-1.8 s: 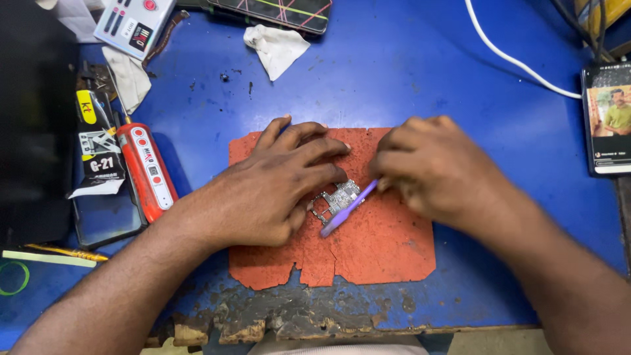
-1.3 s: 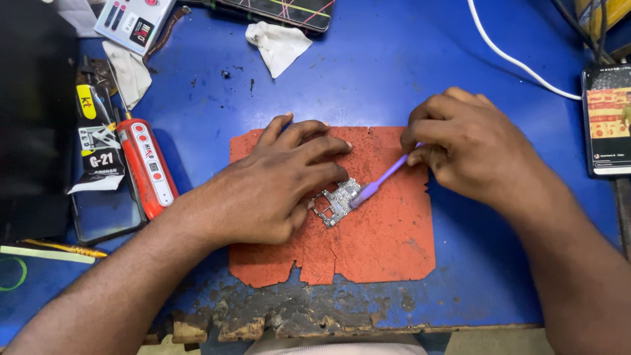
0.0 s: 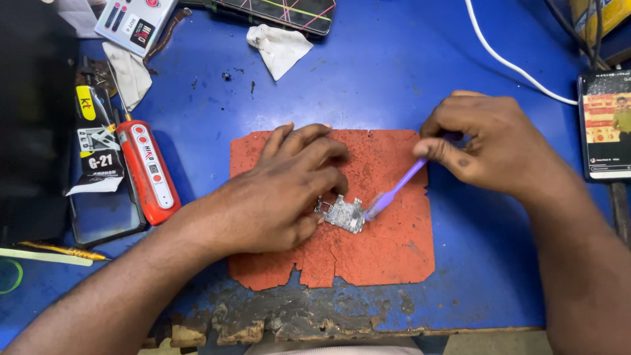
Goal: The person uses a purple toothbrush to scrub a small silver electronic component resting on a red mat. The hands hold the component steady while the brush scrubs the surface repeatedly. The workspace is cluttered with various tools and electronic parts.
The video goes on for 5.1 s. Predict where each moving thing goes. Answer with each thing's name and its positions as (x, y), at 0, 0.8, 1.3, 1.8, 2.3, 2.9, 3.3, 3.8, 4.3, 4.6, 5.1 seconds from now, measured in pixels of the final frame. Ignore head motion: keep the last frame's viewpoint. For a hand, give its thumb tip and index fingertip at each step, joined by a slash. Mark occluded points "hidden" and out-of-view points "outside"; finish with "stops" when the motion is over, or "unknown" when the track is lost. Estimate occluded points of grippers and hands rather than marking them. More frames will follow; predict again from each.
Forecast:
purple toothbrush: (402, 181) (367, 207) (377, 183) (372, 193) (363, 201) (359, 202) (360, 200) (362, 193) (376, 187) (376, 190) (371, 204)
left hand: (308, 220)/(337, 192) (305, 213)/(335, 188) (308, 182)/(321, 172) (308, 180)/(319, 170) (315, 185)/(321, 172) (315, 197)/(331, 182) stops
right hand: (408, 155)/(421, 143) (382, 155)/(390, 141) (378, 150)/(397, 144) (373, 157)/(400, 150) (373, 157)/(400, 153) (372, 158)/(399, 155) (374, 154)/(400, 154) (377, 154)/(403, 155) (382, 148)/(411, 151) (381, 152)/(410, 153) (383, 158)/(409, 153)

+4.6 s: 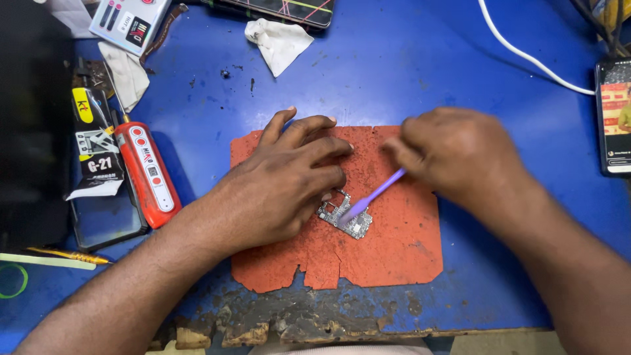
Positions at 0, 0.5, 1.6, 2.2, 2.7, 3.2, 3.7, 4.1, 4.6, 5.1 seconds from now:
purple toothbrush: (381, 189) (376, 204) (392, 194) (379, 212) (391, 182) (375, 201) (377, 190) (365, 206) (383, 180) (369, 205)

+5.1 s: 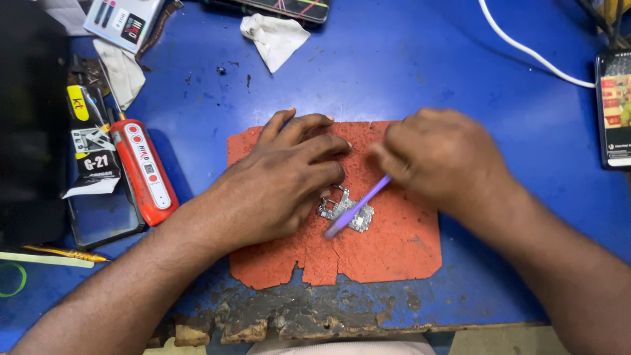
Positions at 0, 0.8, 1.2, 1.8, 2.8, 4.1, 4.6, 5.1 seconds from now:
purple toothbrush: (365, 200) (373, 180) (360, 198) (374, 191) (373, 197) (374, 204) (398, 176) (380, 205)
right hand: (375, 149)/(403, 148) (382, 139)/(410, 144) (378, 141)/(409, 145) (381, 143)/(409, 140) (387, 145)/(415, 141) (385, 150)/(408, 146) (391, 136)/(418, 133) (394, 149)/(423, 145)

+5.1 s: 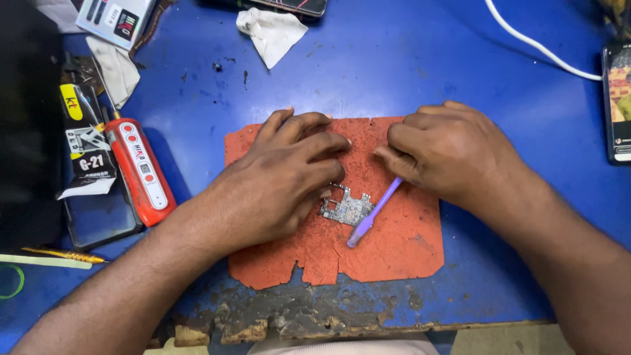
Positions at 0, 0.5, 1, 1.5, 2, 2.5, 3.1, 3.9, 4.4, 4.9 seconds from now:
purple toothbrush: (381, 203) (406, 174) (382, 194) (396, 170) (371, 196) (387, 173) (382, 178) (372, 183) (382, 178) (373, 195)
right hand: (395, 147)/(425, 142) (395, 133)/(426, 130) (398, 139)/(424, 136) (392, 128)/(423, 130) (386, 138)/(410, 138) (386, 133)/(418, 136) (391, 135)/(420, 136) (386, 130)/(412, 133) (388, 131)/(418, 134) (384, 144)/(413, 141)

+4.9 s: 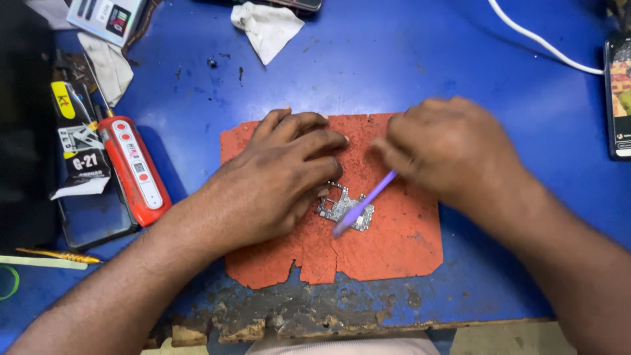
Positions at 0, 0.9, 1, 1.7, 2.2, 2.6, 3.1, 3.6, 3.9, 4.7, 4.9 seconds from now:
purple toothbrush: (372, 195) (401, 171) (383, 192) (388, 183) (390, 180) (387, 195) (409, 172) (386, 198) (383, 199) (391, 185) (396, 152)
left hand: (316, 192)/(332, 178) (324, 195)/(331, 179) (319, 195)/(331, 178) (319, 193)/(330, 179) (324, 193)/(330, 179) (324, 193)/(332, 179) (324, 194)/(331, 178) (325, 192)/(329, 177) (325, 191)/(330, 179) (323, 193)/(328, 175) (359, 223)/(316, 177)
right hand: (382, 143)/(411, 140) (398, 131)/(427, 128) (395, 135)/(423, 131) (405, 129)/(430, 127) (401, 133)/(426, 128) (395, 138)/(422, 134) (399, 129)/(428, 127) (402, 144)/(426, 138) (395, 138)/(422, 134) (392, 145)/(420, 133) (409, 112)/(432, 107)

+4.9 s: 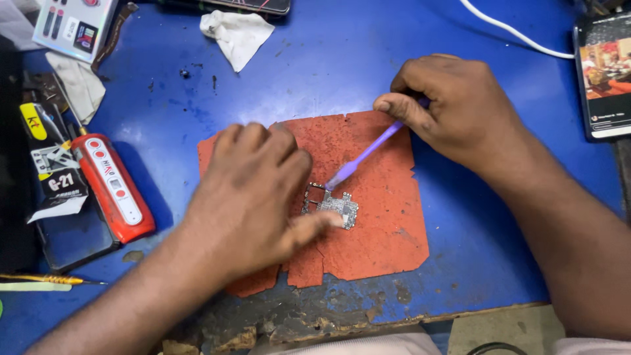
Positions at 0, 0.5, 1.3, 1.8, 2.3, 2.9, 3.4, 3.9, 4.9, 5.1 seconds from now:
purple toothbrush: (374, 147) (390, 141) (366, 185) (346, 206) (367, 170) (368, 168) (343, 200) (355, 172) (349, 180) (358, 174)
left hand: (338, 221)/(294, 178) (325, 232)/(348, 180) (305, 235)/(349, 145) (299, 229)/(349, 142) (300, 208)/(344, 131) (295, 195)/(346, 134) (283, 199)/(342, 132) (300, 193)/(345, 133) stops
right hand: (382, 107)/(405, 100) (392, 96)/(424, 90) (370, 139)/(387, 130) (347, 149)/(360, 134) (361, 128)/(391, 124) (362, 132)/(393, 129) (360, 139)/(380, 134) (357, 130)/(384, 132) (363, 136)/(387, 133) (368, 132)/(393, 131)

